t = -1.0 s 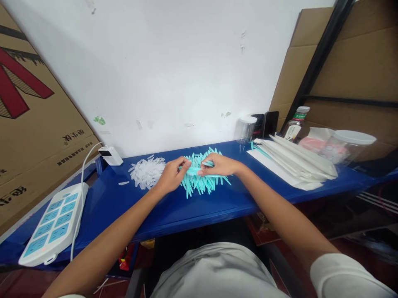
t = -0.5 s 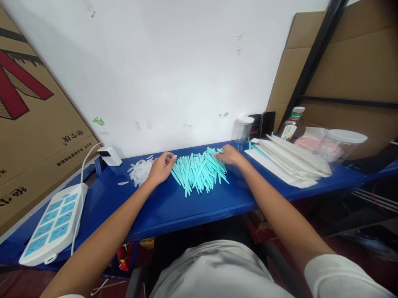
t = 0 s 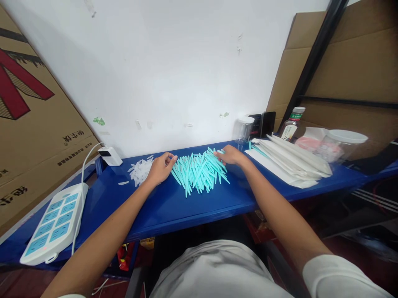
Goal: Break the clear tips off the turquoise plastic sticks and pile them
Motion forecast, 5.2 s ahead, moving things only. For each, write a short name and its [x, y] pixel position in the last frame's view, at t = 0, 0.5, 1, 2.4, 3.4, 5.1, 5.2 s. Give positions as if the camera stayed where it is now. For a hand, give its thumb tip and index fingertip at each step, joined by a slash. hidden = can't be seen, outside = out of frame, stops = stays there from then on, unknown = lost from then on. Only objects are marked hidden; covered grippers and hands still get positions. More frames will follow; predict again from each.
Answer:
turquoise plastic stick: [216, 152] [199, 163] [194, 168] [216, 148] hidden hidden hidden
small bunch of turquoise sticks: [260, 150] [260, 150] [260, 150] [260, 150] [251, 143] [263, 131] [258, 137]
clear plastic tip: [174, 157] [185, 162] [188, 164] hidden hidden hidden hidden
left hand: [177, 157]/[175, 160] [188, 163]/[186, 166] [189, 164]/[184, 175] [164, 156]/[155, 168] [155, 160]/[149, 163] [158, 161]/[153, 164] [158, 161]/[153, 164]
right hand: [214, 153]/[220, 162] [198, 173]/[194, 151] [188, 176]/[182, 161] [219, 149]/[222, 151] [247, 148]/[255, 144] [257, 138]/[265, 136] [254, 140]/[260, 141]

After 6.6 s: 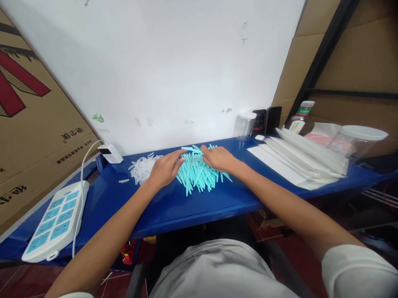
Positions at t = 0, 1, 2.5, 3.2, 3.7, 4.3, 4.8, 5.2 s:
small bunch of turquoise sticks: [194, 150] [197, 161] [233, 160] hidden hidden hidden hidden hidden
clear plastic tip: hidden hidden hidden hidden [168, 160] [193, 167] [175, 154] [151, 155]
left hand: [184, 160]/[185, 152] [187, 165]/[187, 165] [162, 160]/[153, 166] [166, 159]/[156, 165] [168, 159]/[158, 166] [192, 169]/[194, 167] [175, 156]/[172, 158] [152, 160]/[147, 164]
right hand: [204, 157]/[203, 152] [195, 163]/[198, 162] [221, 149]/[220, 149] [221, 137]/[221, 147] [226, 135]/[225, 143] [194, 168]/[204, 172] [213, 143]/[210, 149] [227, 145]/[227, 141]

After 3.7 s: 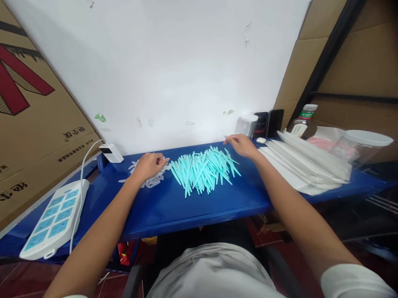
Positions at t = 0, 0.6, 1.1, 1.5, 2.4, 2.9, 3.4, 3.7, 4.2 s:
clear plastic tip: [168, 161] [193, 169] [175, 155] [152, 155] hidden hidden hidden hidden hidden
left hand: [168, 159]/[158, 166] [192, 171]/[194, 169] [175, 157]/[173, 158] [152, 161]/[148, 164] [163, 158]/[160, 160] [164, 159]/[161, 161] [163, 160]/[161, 162] [166, 160]/[163, 163] [167, 161]/[164, 163]
right hand: [227, 137]/[226, 145] [194, 170]/[204, 174] [213, 145]/[211, 151] [227, 147]/[228, 143] [236, 146]/[235, 147] [235, 148]/[234, 148] stops

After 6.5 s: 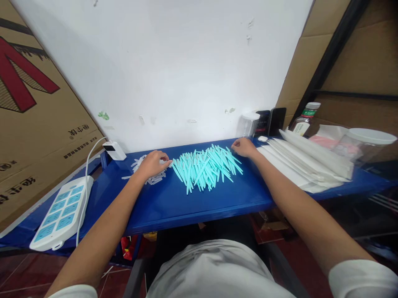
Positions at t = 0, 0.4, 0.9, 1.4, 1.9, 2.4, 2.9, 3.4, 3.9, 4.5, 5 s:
turquoise plastic stick: hidden hidden hidden hidden hidden [237, 163] [235, 151] [217, 148] [203, 156] [202, 154] [200, 159]
turquoise plastic stick: hidden hidden hidden hidden hidden hidden [237, 148] [226, 141] [217, 148] [218, 145] [214, 150]
clear plastic tip: hidden hidden hidden hidden [168, 162] [170, 156] [170, 156] [179, 158] [187, 159] [187, 158] [190, 161]
left hand: [171, 162]/[168, 162] [172, 161]/[169, 162] [172, 161]/[168, 163] [174, 165]/[170, 164] [168, 164]/[166, 167] [170, 159]/[168, 161] [170, 159]/[169, 161] [181, 160]/[179, 162] [187, 163]/[186, 163] [186, 162]/[185, 161] [189, 164]/[189, 163]
right hand: [232, 148]/[232, 149] [232, 148]/[232, 149] [232, 148]/[232, 149] [232, 148]/[231, 150] [232, 149]/[231, 150] [227, 161]/[235, 160] [229, 148]/[233, 150] [219, 147]/[224, 150] [211, 153]/[217, 158] [212, 151]/[219, 156] [207, 157]/[211, 161]

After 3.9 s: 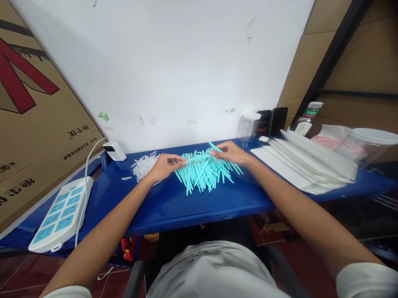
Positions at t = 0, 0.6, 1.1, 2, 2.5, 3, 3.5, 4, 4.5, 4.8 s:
turquoise plastic stick: [203, 156] [203, 155] [200, 160] [240, 154] stops
turquoise plastic stick: hidden hidden hidden [243, 144] [227, 147] [217, 151] [211, 151] [189, 151] [189, 156] [187, 156]
turquoise plastic stick: [217, 149] [219, 146] [214, 151] [242, 142] [228, 145] [221, 148] [217, 148] [203, 144] [200, 149] [203, 147]
clear plastic tip: hidden hidden hidden hidden hidden [170, 165] [175, 157] [179, 154] [178, 155] [176, 153]
left hand: [187, 164]/[186, 163] [186, 163]/[185, 162] [189, 165]/[189, 164] [170, 165]/[168, 164] [171, 170]/[168, 169] [173, 165]/[169, 166] [178, 159]/[177, 154] [179, 157]/[177, 155] [179, 155]/[178, 152] [175, 150]/[174, 150]
right hand: [211, 154]/[218, 159] [212, 151]/[220, 157] [207, 158]/[211, 162] [237, 149]/[245, 150] [225, 148]/[231, 154] [217, 152]/[222, 157] [212, 151]/[219, 157] [194, 151]/[196, 152] [192, 158]/[194, 158] [193, 153]/[195, 154]

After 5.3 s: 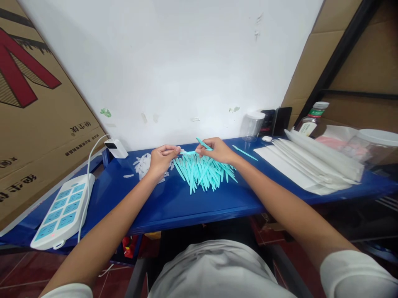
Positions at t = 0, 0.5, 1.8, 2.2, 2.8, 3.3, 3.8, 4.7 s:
turquoise plastic stick: [192, 153] [192, 151] hidden [246, 151] stops
turquoise plastic stick: [205, 146] [205, 144] hidden hidden [224, 139] [203, 149] [197, 157] [242, 148]
clear plastic tip: hidden hidden hidden hidden [173, 160] [181, 155] [188, 157] hidden
left hand: [181, 148]/[178, 149] [182, 148]/[179, 150] [176, 164]/[176, 164] [173, 166]/[173, 164] [174, 164]/[170, 165] [183, 155]/[179, 156] [188, 158]/[185, 158] [176, 164]/[174, 164]

